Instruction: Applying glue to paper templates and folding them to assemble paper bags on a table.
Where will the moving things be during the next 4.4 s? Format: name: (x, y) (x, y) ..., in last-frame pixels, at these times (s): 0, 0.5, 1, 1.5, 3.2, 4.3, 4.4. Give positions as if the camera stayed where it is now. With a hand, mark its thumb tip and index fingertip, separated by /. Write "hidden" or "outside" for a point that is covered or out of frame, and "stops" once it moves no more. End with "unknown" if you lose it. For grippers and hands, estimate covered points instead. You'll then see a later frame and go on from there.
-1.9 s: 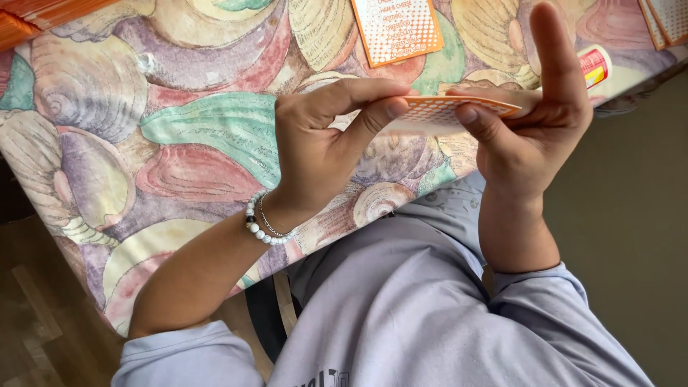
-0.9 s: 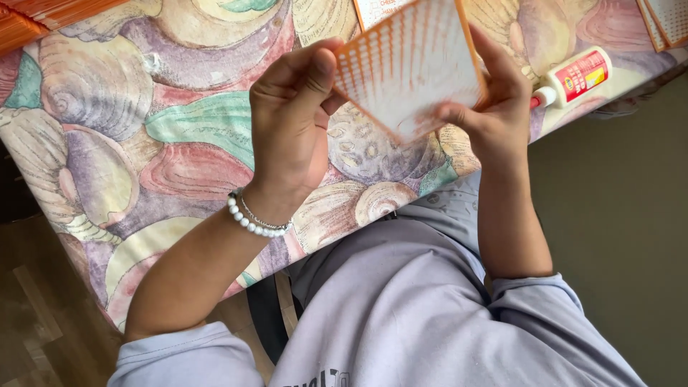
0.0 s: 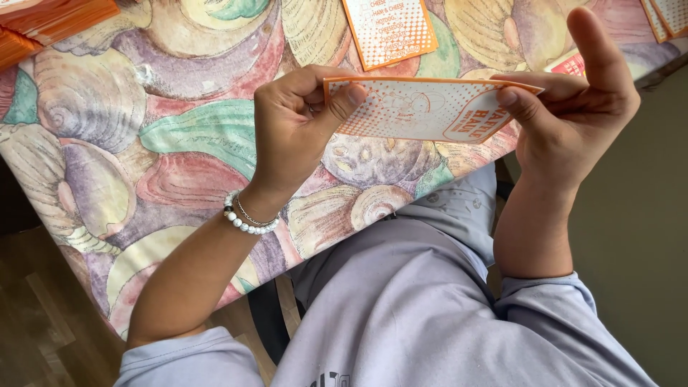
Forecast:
orange and white Waffle Haus paper bag: (428, 110) (426, 117) (408, 136) (414, 134) hidden outside outside
orange and white Waffle Haus paper bag: (388, 26) (388, 26) (388, 26) (388, 26) (388, 26) (367, 49) (363, 52)
left hand: (362, 89)/(360, 84) (354, 83)/(359, 86) (394, 167)/(390, 122) (361, 183)/(366, 133) (390, 166)/(394, 118) (347, 81)/(341, 37) (346, 83)/(341, 46)
right hand: (503, 93)/(583, 20) (489, 77)/(527, 23) (414, 106)/(401, 97) (467, 83)/(451, 85) unknown

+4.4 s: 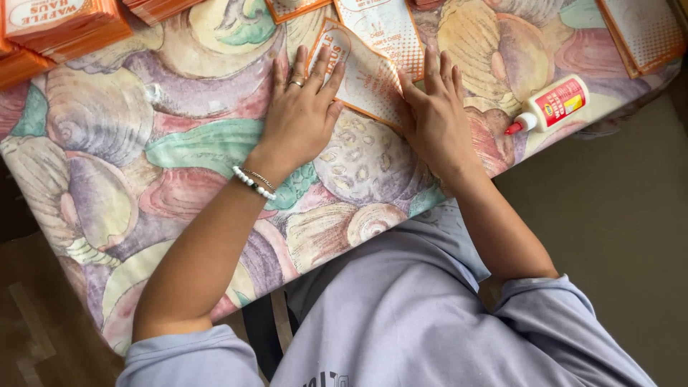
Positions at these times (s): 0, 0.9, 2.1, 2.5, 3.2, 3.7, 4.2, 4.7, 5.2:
orange and white Waffle Haus paper bag: (363, 77) (403, 124) (401, 99) (399, 92) (399, 91) (399, 95) stops
white glue bottle with red label and nozzle: (555, 103) (555, 103) (559, 107) (527, 141) (459, 147) (473, 134) (468, 140) (465, 143) (455, 148)
left hand: (346, 104)/(342, 70) (354, 104)/(384, 91) (389, 148)/(412, 111) (383, 162)/(416, 118) (389, 166)/(417, 111) stops
right hand: (400, 96)/(398, 76) (449, 125)/(471, 94) (577, 96)/(562, 106) (523, 141)/(532, 127) (428, 149)/(442, 137) (444, 128)/(457, 133) (442, 133)/(463, 134) (440, 135)/(455, 138) (438, 137)/(453, 143)

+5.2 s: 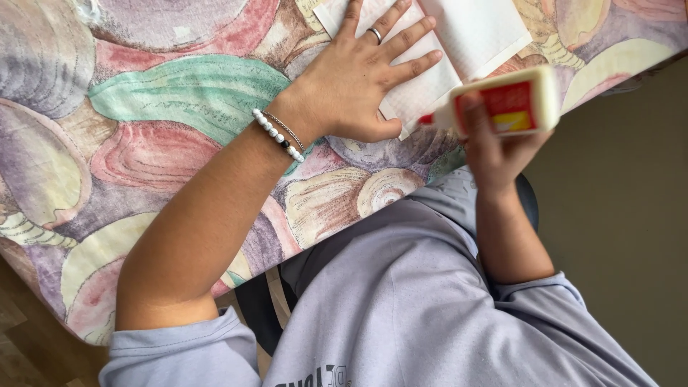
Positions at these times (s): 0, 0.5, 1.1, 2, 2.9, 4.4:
orange and white Waffle Haus paper bag: (430, 34) (430, 36) (430, 37) (429, 42) (425, 52) (421, 51)
white glue bottle with red label and nozzle: (499, 106) (505, 107) (557, 77) (589, 121) (482, 147) (593, 96)
left hand: (406, 127)/(441, 54) (406, 126)/(440, 53) (402, 126)/(441, 53) (458, 100)/(466, 50) (418, 139)/(432, 87) (415, 139)/(432, 88)
right hand: (472, 91)/(489, 99) (482, 88)/(495, 102) (534, 65)/(569, 80) (555, 103)/(597, 89) (447, 137)/(464, 125) (560, 82)/(599, 96)

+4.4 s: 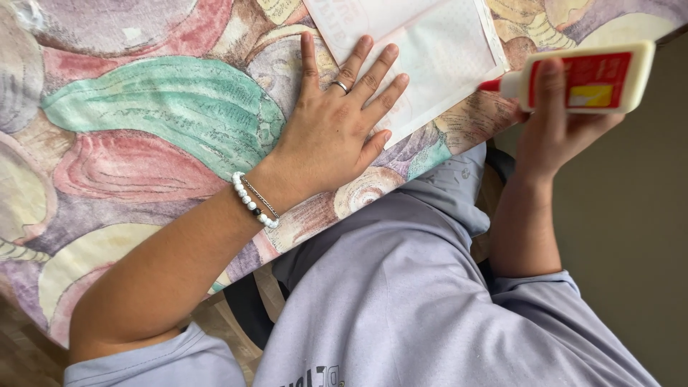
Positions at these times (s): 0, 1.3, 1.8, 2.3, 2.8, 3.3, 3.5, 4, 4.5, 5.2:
orange and white Waffle Haus paper bag: (392, 38) (406, 40) (416, 48) (437, 98) (401, 165) (432, 89) (428, 73) (440, 74) (420, 65) (453, 90)
white glue bottle with red label and nozzle: (578, 81) (643, 36) (636, 34) stops
left hand: (391, 133)/(407, 77) (390, 139)/(409, 90) (397, 141)/(401, 128) (397, 215)/(350, 174) (383, 115)/(370, 146) (386, 96)/(399, 86) (378, 92)/(387, 77) (379, 89)/(376, 62) (324, 75)/(326, 54) (361, 92)/(352, 70)
right hand: (546, 65)/(590, 78) (620, 16)/(640, 30) (474, 22)/outside (469, 45)/(464, 23) (422, 101)/(420, 127) (643, 71)/outside (502, 36)/outside (466, 75)/outside (438, 129)/(471, 2) (545, 71)/outside

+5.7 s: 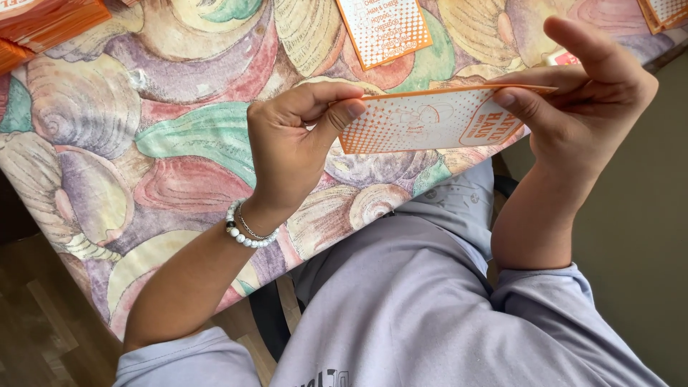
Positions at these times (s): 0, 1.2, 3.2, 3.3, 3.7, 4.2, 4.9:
orange and white Waffle Haus paper bag: (432, 120) (424, 139) (668, 2) stops
orange and white Waffle Haus paper template: (384, 25) (384, 25) (384, 25) (384, 25) (374, 23) (329, 45) (387, 76)
left hand: (361, 104)/(358, 92) (373, 195)/(368, 143) (397, 184)/(401, 137) (393, 132)/(383, 80) (381, 89)/(377, 48) (319, 58)/outside (373, 121)/(385, 83)
right hand: (492, 91)/(551, 22) (470, 79)/(459, 84) unknown

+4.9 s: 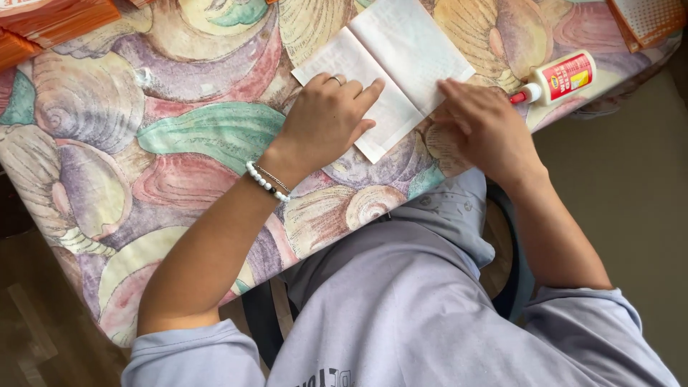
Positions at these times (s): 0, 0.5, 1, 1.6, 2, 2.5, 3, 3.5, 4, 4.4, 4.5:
white glue bottle with red label and nozzle: (561, 78) (561, 78) (555, 70) (478, 123) (416, 137) (414, 141) (420, 138) (446, 123) (475, 104) (484, 98) (475, 106)
left hand: (370, 123)/(382, 87) (370, 115)/(390, 82) (389, 116)/(402, 73) (368, 153)/(396, 107) stops
right hand: (445, 110)/(445, 86) (568, 89)/(551, 122) (545, 57)/(618, 41) (460, 119)/(486, 102) (394, 139)/(415, 123) (395, 137)/(416, 126) (403, 136)/(444, 121) (430, 118)/(473, 113) (461, 99)/(507, 95) (473, 86)/(508, 97) (463, 94)/(493, 94)

